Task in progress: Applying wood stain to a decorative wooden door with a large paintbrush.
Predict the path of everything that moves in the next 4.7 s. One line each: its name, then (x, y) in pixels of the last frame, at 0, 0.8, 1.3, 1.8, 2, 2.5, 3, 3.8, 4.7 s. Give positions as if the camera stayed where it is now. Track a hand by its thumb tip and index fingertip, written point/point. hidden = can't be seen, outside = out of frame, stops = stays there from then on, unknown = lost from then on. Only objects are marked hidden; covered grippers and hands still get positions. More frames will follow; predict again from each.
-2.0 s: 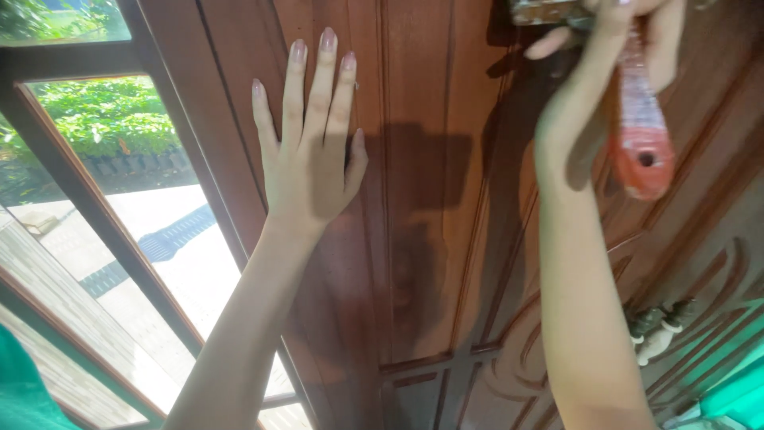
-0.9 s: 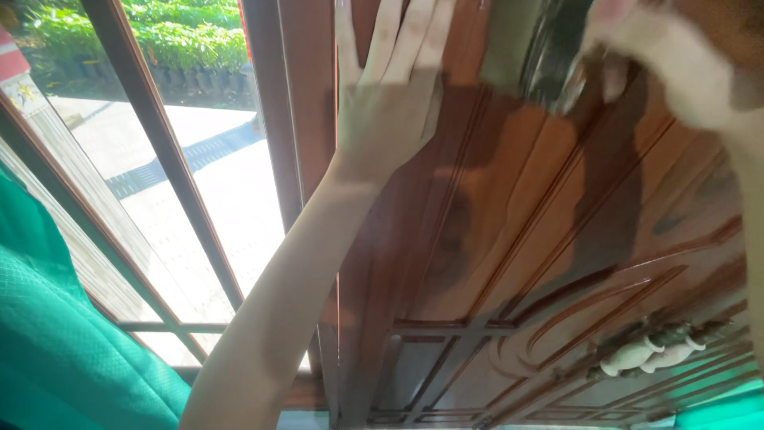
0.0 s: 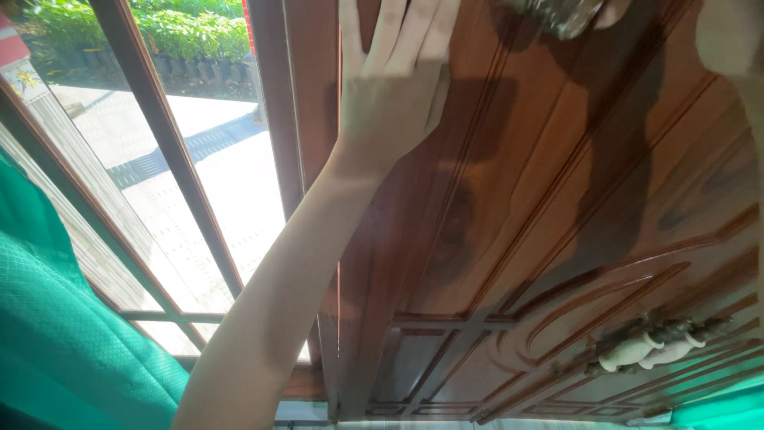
large paintbrush with orange-red handle: (573, 12) (656, 11) (626, 76) (598, 119) (576, 132) (517, 236) (499, 284) (441, 373) (556, 214)
left hand: (430, 55)/outside (427, 42)/outside (433, 39)/outside (433, 40)/outside (426, 50)/outside (418, 80)/(439, 12) (436, 122)/(435, 56) (456, 138)/(435, 108) (470, 120)/(475, 48)
right hand: (594, 15)/(572, 50) (622, 10)/(609, 34) (585, 56)/(593, 96) (553, 116)/(559, 129) (544, 125)/(541, 138) (489, 235)/(485, 234) (470, 280)/(472, 278) (425, 371)/(435, 366) (519, 205)/(521, 207)

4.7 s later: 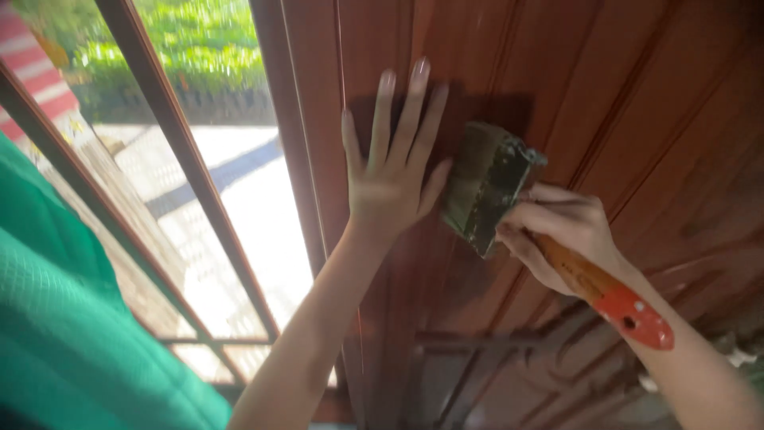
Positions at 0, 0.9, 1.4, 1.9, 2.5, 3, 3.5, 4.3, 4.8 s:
large paintbrush with orange-red handle: (537, 233) (730, 8) (643, 14) outside (683, 2) (565, 299) (557, 357) (536, 403) (484, 412)
left hand: (446, 154)/(438, 94) (427, 115)/(399, 37) (480, 60)/outside (499, 50)/outside (501, 58)/outside (498, 70)/(493, 12) (504, 160)/(523, 96) (457, 241)/(476, 203) (455, 248)/(476, 213)
right hand: (502, 227)/(504, 229) (672, 3)/(667, 30) (588, 22)/(595, 40) outside (664, 8)/(640, 23) (552, 279)/(569, 293) (544, 341)/(556, 350) (513, 399)/(513, 399) (474, 402)/(467, 403)

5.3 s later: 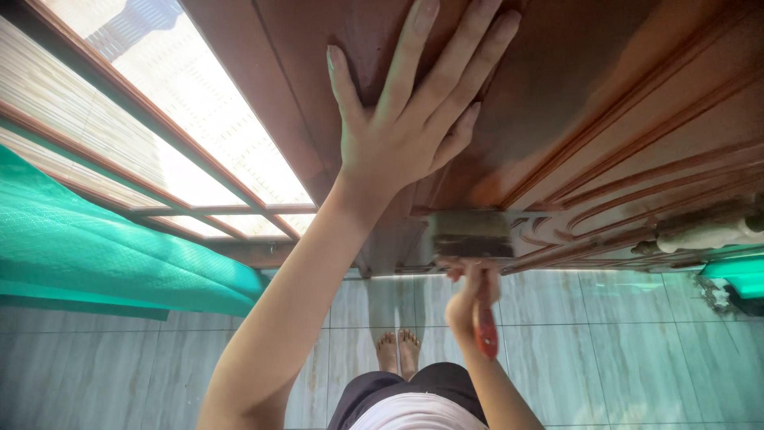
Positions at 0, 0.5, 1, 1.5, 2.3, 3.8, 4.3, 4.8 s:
large paintbrush with orange-red handle: (476, 272) (465, 273) (471, 273) (476, 276) (468, 278) (555, 285) (576, 278) (598, 269)
left hand: (447, 107)/(496, 37) (447, 108)/(489, 49) (450, 109)/(493, 49) (456, 110)/(499, 46) (469, 106)/(513, 38) (467, 103)/(482, 19) (470, 97)/(479, 16) (472, 97)/(489, 5)
right hand: (465, 262)/(459, 263) (454, 261)/(447, 264) (460, 260)/(453, 264) (469, 262)/(463, 264) (465, 266)/(453, 270) (555, 274)/(545, 283) (573, 273)/(558, 280) (593, 258)/(580, 262)

